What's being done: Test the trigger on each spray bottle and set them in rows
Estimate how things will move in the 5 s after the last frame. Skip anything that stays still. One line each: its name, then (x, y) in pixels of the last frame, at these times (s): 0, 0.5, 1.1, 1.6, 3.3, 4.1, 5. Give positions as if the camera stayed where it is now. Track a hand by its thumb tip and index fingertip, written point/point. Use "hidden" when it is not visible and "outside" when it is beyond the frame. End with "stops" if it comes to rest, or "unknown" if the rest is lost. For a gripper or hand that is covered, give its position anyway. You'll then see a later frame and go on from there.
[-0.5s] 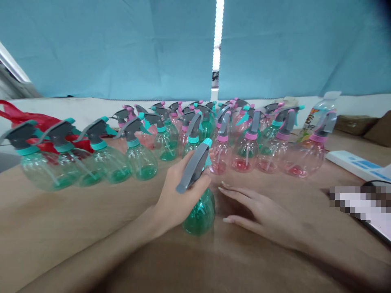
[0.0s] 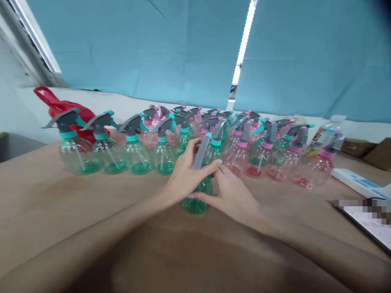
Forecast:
green spray bottle: (197, 183) (186, 161) (188, 154) (189, 148) stops
green spray bottle: (215, 148) (215, 148) (215, 148) (212, 154) (232, 166) stops
left hand: (219, 160)/(209, 142) (170, 178)/(167, 166) (170, 186)/(173, 178) (180, 185)/(184, 178) (323, 222)/(318, 225) (333, 218)/(332, 222) (320, 217)/(330, 223)
right hand: (190, 194)/(200, 172) (178, 168)/(192, 159) (183, 159)/(196, 150) (200, 160)/(206, 151) (227, 260)/(218, 246) outside/(193, 283) outside/(192, 289)

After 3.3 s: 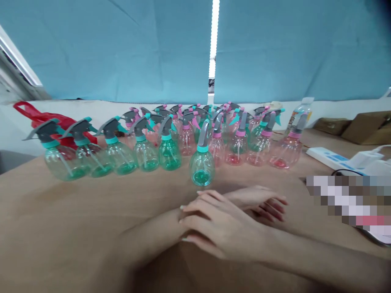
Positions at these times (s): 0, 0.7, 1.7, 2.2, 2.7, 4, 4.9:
green spray bottle: (202, 159) (202, 159) (202, 159) (202, 159) (202, 159) (199, 182) hidden
left hand: (285, 198)/(283, 201) (296, 193)/(298, 197) (287, 194)/(293, 198) (287, 194)/(291, 199) (247, 203)/(246, 200) (209, 164)/(214, 158) unknown
right hand: (186, 235)/(182, 226) (176, 264)/(164, 259) (177, 277)/(164, 265) (177, 269)/(161, 262) (214, 168)/(217, 160) (219, 205)/(213, 175) (224, 205)/(217, 177)

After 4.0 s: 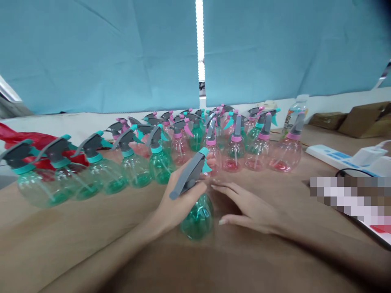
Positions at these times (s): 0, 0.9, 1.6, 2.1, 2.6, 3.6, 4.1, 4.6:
right hand: (220, 225)/(211, 188) (227, 223)/(216, 189) (227, 219)/(217, 189) (227, 217)/(217, 190) (227, 217)/(217, 189) (227, 217)/(217, 190) (228, 213)/(220, 189) (228, 213)/(219, 190)

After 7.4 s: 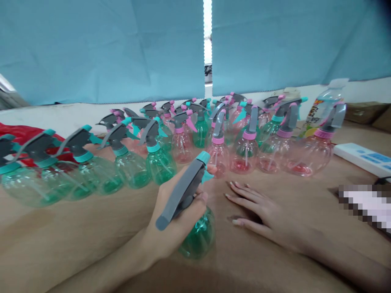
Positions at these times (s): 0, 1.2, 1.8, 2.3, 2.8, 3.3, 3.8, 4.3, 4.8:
green spray bottle: (195, 213) (193, 209) (194, 211) (194, 210) (195, 210) (194, 214) (195, 211) (191, 215) (189, 169)
left hand: (203, 192)/(213, 179) (199, 189)/(211, 185) (205, 191)/(218, 169) (207, 185)/(213, 166) (207, 185)/(215, 169) (204, 188)/(213, 184) (211, 182)/(206, 176) (231, 201)/(207, 154) (163, 223)/(163, 207)

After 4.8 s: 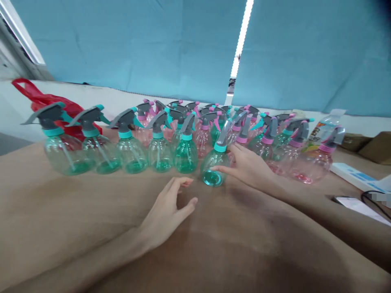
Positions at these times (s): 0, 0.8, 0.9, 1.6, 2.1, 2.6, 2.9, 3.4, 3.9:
green spray bottle: (216, 158) (212, 148) (212, 143) stops
pink spray bottle: (241, 142) (241, 142) (241, 142) (237, 147) (247, 159) (266, 203) (257, 202) (248, 186) (247, 182)
left hand: (195, 197)/(193, 186) (201, 185)/(202, 183) (204, 183)/(205, 181) (235, 180)/(235, 177) (247, 170)/(241, 164) (286, 182)/(273, 163) (263, 179)/(270, 165) (251, 170)/(262, 157) (251, 168)/(253, 161)
right hand: (213, 167)/(224, 158) (206, 154)/(220, 144) (215, 154)/(224, 140) (233, 148)/(243, 134) (242, 162)/(248, 159) (253, 254)/(252, 198) (273, 238)/(247, 181) (265, 228)/(245, 189) (262, 216)/(248, 189)

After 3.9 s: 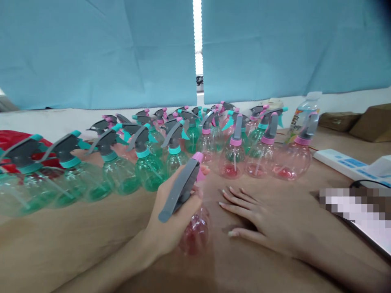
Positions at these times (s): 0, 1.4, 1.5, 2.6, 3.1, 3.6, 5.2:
left hand: (199, 192)/(203, 181) (203, 191)/(209, 172) (203, 190)/(208, 172) (195, 199)/(203, 194) (198, 186)/(197, 187) (202, 186)/(195, 188) (198, 188)/(200, 184)
right hand: (234, 237)/(221, 203) (233, 223)/(221, 206) (233, 223)/(221, 206) (233, 235)/(222, 204) (233, 234)/(222, 204) unknown

